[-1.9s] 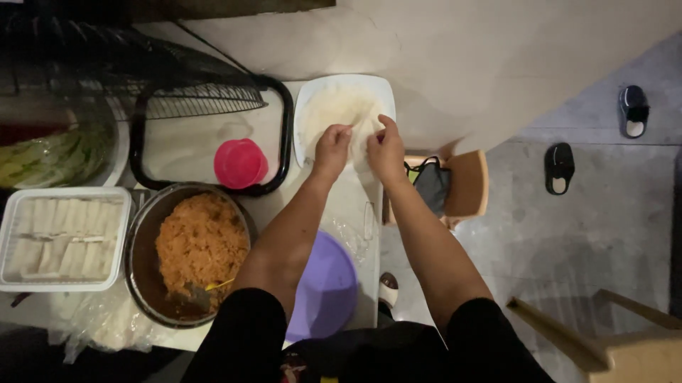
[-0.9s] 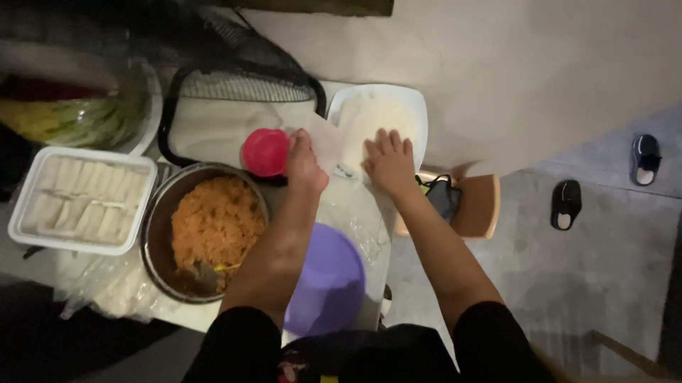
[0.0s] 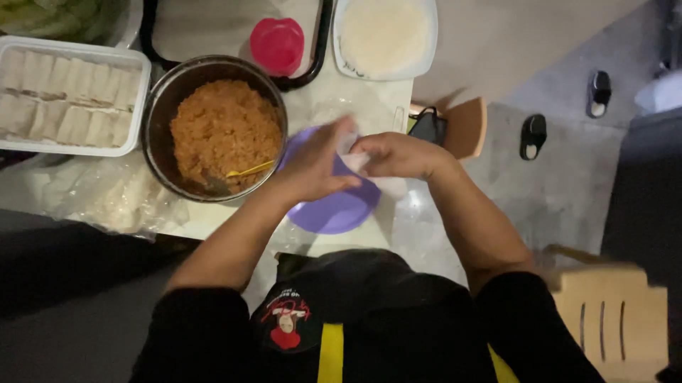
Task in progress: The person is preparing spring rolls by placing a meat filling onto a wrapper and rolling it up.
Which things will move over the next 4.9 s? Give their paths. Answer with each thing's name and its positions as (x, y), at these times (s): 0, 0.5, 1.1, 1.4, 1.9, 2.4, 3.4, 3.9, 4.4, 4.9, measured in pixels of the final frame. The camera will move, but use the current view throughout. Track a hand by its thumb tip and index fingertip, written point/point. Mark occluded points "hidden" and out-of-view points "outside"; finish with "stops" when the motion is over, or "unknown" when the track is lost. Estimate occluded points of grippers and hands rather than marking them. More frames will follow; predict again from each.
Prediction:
thin white spring roll wrapper: (354, 155) (340, 159) (321, 165) stops
yellow plastic measuring spoon: (250, 170) (250, 170) (250, 170) (250, 170) (236, 172) (219, 161) (243, 154) (343, 172) (326, 194) (345, 192)
small portion of orange meat filling: hidden hidden hidden hidden hidden hidden (228, 167) (330, 171) (316, 190) (327, 193)
left hand: (352, 181)/(344, 120) (340, 149)/(340, 133) (306, 210)/(317, 190) (313, 204)/(318, 193) (311, 212)/(314, 207) (318, 210)/(318, 207) (322, 216)/(321, 210) (313, 203)/(315, 200) (316, 200)/(315, 193) (318, 204)/(318, 195)
right hand: (368, 170)/(356, 156) (372, 169)/(374, 162) (322, 202)/(321, 198) (321, 206)/(319, 198) (254, 167)/(257, 161) (244, 161)/(241, 152) (254, 146)/(255, 151) (358, 179)/(355, 173) (344, 203)/(340, 200) (358, 204)/(357, 198)

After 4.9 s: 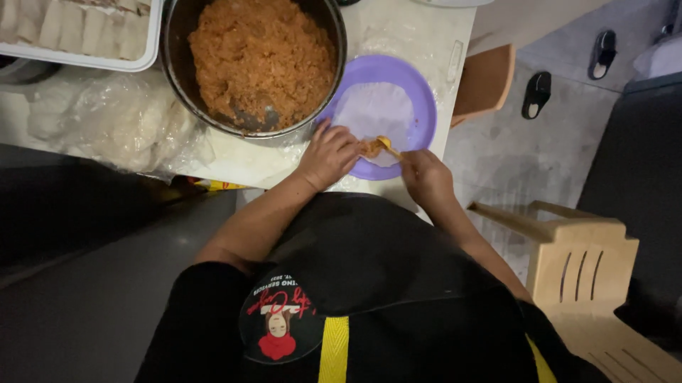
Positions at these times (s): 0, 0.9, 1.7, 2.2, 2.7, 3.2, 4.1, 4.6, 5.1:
yellow plastic measuring spoon: (392, 149) (390, 148) (387, 156) (394, 152) (392, 158) (381, 45) (334, 59) (385, 150) (390, 160)
left hand: (356, 158)/(359, 148) (360, 167)/(363, 129) (363, 167)/(363, 122) (361, 170)/(362, 124) (358, 166)/(359, 121) (359, 159)/(358, 123) (356, 160)/(356, 127) (357, 160)/(358, 117) (358, 162)/(359, 124)
right hand: (404, 163)/(403, 158) (400, 159)/(398, 151) (403, 162)/(402, 154) (409, 159)/(405, 156) (408, 162)/(404, 160) (390, 84)/(384, 62) (351, 83)/(341, 70) (404, 164)/(396, 153) (405, 176)/(401, 164)

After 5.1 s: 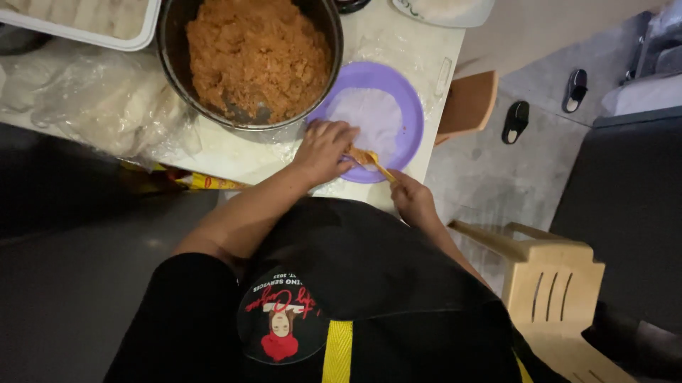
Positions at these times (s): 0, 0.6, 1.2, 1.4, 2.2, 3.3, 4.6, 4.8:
thin white spring roll wrapper: (365, 123) (365, 123) (365, 123) (365, 123) (365, 123) (375, 111) (370, 117) (370, 118)
yellow plastic measuring spoon: (382, 167) (384, 167) (376, 157) (368, 160) (400, 140) (309, 73) stops
small portion of orange meat filling: (360, 156) (361, 156) (359, 156) (357, 157) (371, 147) stops
left hand: (351, 166)/(356, 129) (348, 160)/(347, 150) (348, 161)/(352, 140) (350, 163)/(352, 137) (346, 166)/(351, 139) (403, 134)/(419, 126) (404, 108)/(411, 105) (403, 105)/(403, 103)
right hand: (396, 183)/(392, 171) (399, 185)/(397, 172) (391, 175)/(386, 162) (387, 175)/(381, 163) (409, 157)/(407, 146) (432, 159)/(427, 152) (403, 139)/(411, 125) (404, 142)/(410, 127)

